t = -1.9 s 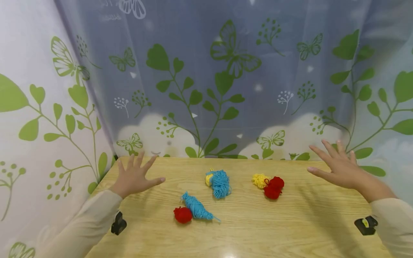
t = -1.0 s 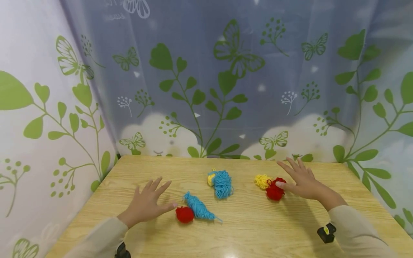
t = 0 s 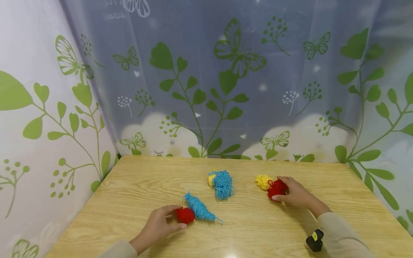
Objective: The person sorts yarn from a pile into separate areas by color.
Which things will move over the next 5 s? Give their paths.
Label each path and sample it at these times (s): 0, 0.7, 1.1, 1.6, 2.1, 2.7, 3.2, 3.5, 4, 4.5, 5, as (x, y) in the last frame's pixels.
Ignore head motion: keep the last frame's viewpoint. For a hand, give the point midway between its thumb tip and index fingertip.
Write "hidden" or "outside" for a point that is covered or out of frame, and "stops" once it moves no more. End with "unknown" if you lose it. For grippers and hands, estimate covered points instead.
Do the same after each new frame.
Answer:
small red yarn ball: (185, 215) (185, 215) (185, 215) (185, 216) (185, 215) (191, 208) (223, 204) (243, 204) (265, 202) (271, 208) (271, 208)
large red yarn bundle: (277, 190) (279, 190) (281, 191) (285, 203) (287, 216) stops
left hand: (187, 212) (189, 212) (188, 213) (188, 213) (188, 212) (192, 204) (223, 200) (243, 199) (264, 197) (270, 203) (270, 203)
right hand: (271, 185) (273, 186) (275, 186) (278, 196) (279, 209) stops

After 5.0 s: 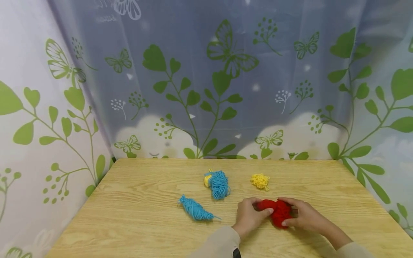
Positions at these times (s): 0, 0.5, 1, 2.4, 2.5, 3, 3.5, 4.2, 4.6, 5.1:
left hand: (265, 201) (261, 199) (238, 191) (197, 204) stops
right hand: (275, 207) (275, 206) (275, 206) (275, 206) (275, 206) (275, 201) (255, 183) (220, 177) (218, 178) (221, 180)

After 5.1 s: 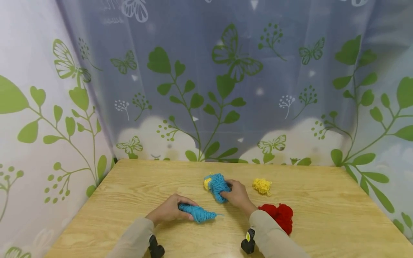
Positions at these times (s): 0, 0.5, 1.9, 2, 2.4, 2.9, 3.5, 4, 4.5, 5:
tapered blue yarn skein: (197, 213) (197, 212) (146, 197) stops
thick blue yarn bundle: (219, 187) (218, 187) (219, 187) (219, 186) (221, 186) (213, 179) (182, 182) (167, 192) (158, 199) (159, 199)
left hand: (197, 208) (197, 207) (148, 195) stops
right hand: (222, 184) (224, 185) (225, 185) (225, 185) (226, 185) (219, 179) (189, 182) (175, 190) (165, 197) (165, 198)

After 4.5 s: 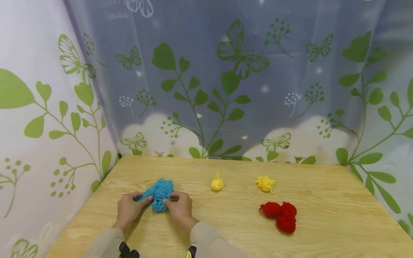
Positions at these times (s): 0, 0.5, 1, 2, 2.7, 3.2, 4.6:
left hand: (151, 192) (152, 192) (152, 192) (153, 192) (153, 192) (153, 192) (212, 174)
right hand: (168, 193) (169, 195) (182, 184) (249, 166) (263, 178) stops

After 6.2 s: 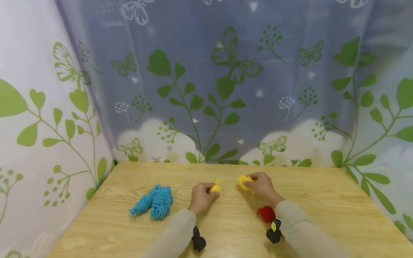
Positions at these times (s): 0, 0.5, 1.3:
loose yellow yarn clump: (245, 183) (227, 185) (223, 188)
right hand: (243, 177) (227, 179) (223, 183)

